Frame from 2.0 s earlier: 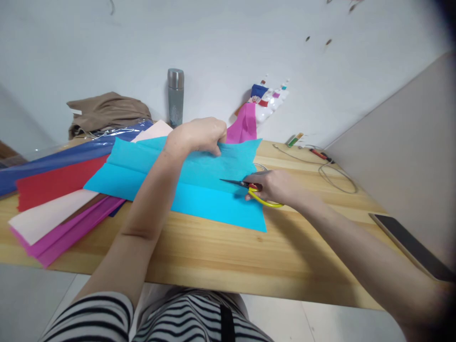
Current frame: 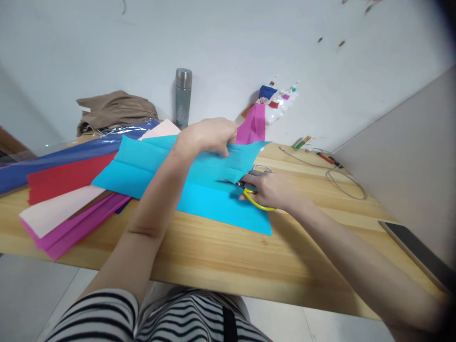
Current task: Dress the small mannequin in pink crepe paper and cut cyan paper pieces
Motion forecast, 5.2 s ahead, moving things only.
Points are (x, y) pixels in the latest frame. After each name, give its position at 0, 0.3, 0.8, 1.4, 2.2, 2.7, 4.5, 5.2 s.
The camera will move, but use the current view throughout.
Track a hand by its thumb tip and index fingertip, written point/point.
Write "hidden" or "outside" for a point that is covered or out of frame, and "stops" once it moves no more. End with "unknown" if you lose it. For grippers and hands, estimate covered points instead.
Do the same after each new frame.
scissors with yellow and red handles: (248, 192) (244, 191) (239, 190) (239, 189) (229, 187) (232, 188) (264, 181) (251, 203)
cyan crepe paper sheet: (196, 185) (197, 185) (197, 186) (196, 186) (196, 188) (196, 190) (201, 217) (208, 227)
left hand: (222, 153)/(220, 153) (222, 153)/(220, 153) (223, 153)/(225, 151) (222, 153)/(224, 151) (223, 154)/(229, 150) (220, 152)/(225, 148) (173, 183)/(171, 186) (166, 190)/(168, 188)
right hand: (238, 194)/(240, 185) (234, 193)/(236, 183) (228, 190)/(235, 187) (228, 189)/(234, 185) (220, 187)/(228, 182) (223, 189)/(230, 183) (251, 192)/(241, 192) (242, 210)/(239, 214)

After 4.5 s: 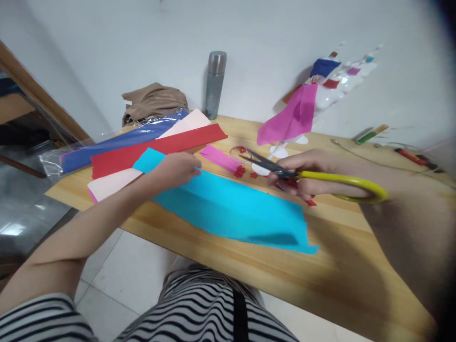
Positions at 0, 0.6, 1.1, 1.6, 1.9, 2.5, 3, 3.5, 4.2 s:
scissors with yellow and red handles: (303, 177) (282, 201) (277, 192) (277, 184) (271, 182) (264, 181) (272, 181) (264, 178) (264, 177)
cyan crepe paper sheet: (224, 207) (231, 218) (231, 190) (233, 191) (234, 191) (236, 194) (235, 191) (236, 191) hidden
left hand: (199, 171)/(197, 174) (192, 178)/(194, 176) (212, 137)/(214, 143) unknown
right hand: (285, 188)/(271, 187) (270, 206)/(266, 211) (267, 188)/(259, 199) (267, 188)/(257, 186) (258, 188)/(253, 183) (264, 181)/(258, 173) (255, 171)/(256, 188) (248, 167)/(252, 186) (250, 165)/(254, 186)

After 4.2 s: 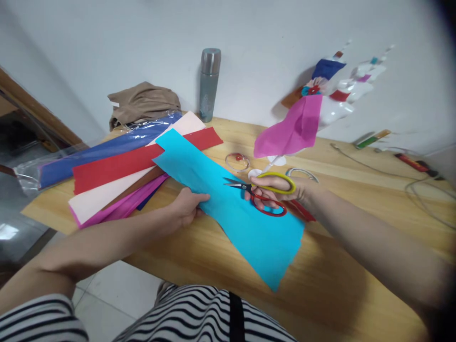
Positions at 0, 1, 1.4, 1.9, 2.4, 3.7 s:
scissors with yellow and red handles: (261, 191) (254, 187) (253, 187) (251, 187) (252, 189) (239, 184)
right hand: (245, 178)/(250, 200) (240, 175)/(244, 196) (240, 176)/(247, 192) (237, 181)/(244, 196) (237, 177)/(244, 196) (221, 170)/(236, 188)

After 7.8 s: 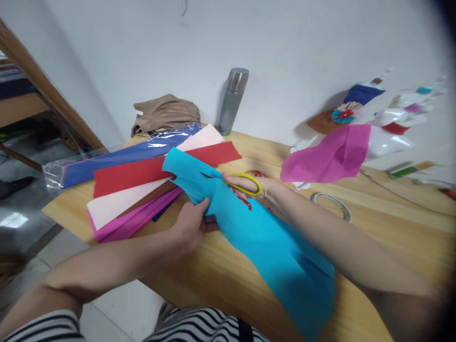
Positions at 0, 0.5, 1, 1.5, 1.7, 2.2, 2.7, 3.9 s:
scissors with yellow and red handles: (236, 184) (249, 194) (278, 215) (261, 208) (253, 203) (247, 200) (249, 201) hidden
cyan crepe paper sheet: (245, 228) (246, 232) (253, 257) (260, 256) (260, 254) (258, 249) (259, 250) (263, 249)
left hand: (212, 197)/(216, 193) (203, 191)/(202, 184) (213, 211)/(210, 203) (216, 219)/(218, 211) (218, 221)/(218, 212) (219, 220)/(222, 211) (218, 220)/(219, 212) (221, 222)/(224, 214)
right hand: (217, 170)/(234, 194) (233, 179)/(242, 198) (261, 203)/(262, 224) (238, 195)/(255, 212) (231, 191)/(250, 208) (227, 190)/(243, 205) (235, 198)/(251, 206) unknown

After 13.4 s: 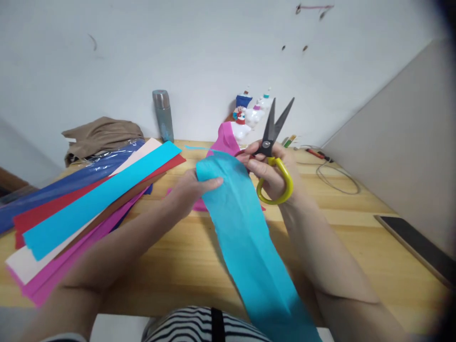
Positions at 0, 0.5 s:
scissors with yellow and red handles: (271, 157) (267, 226)
cyan crepe paper sheet: (246, 237) (183, 201)
left hand: (225, 176)/(231, 165) (149, 130)/(134, 128)
right hand: (242, 161)/(248, 154) (263, 226)/(250, 218)

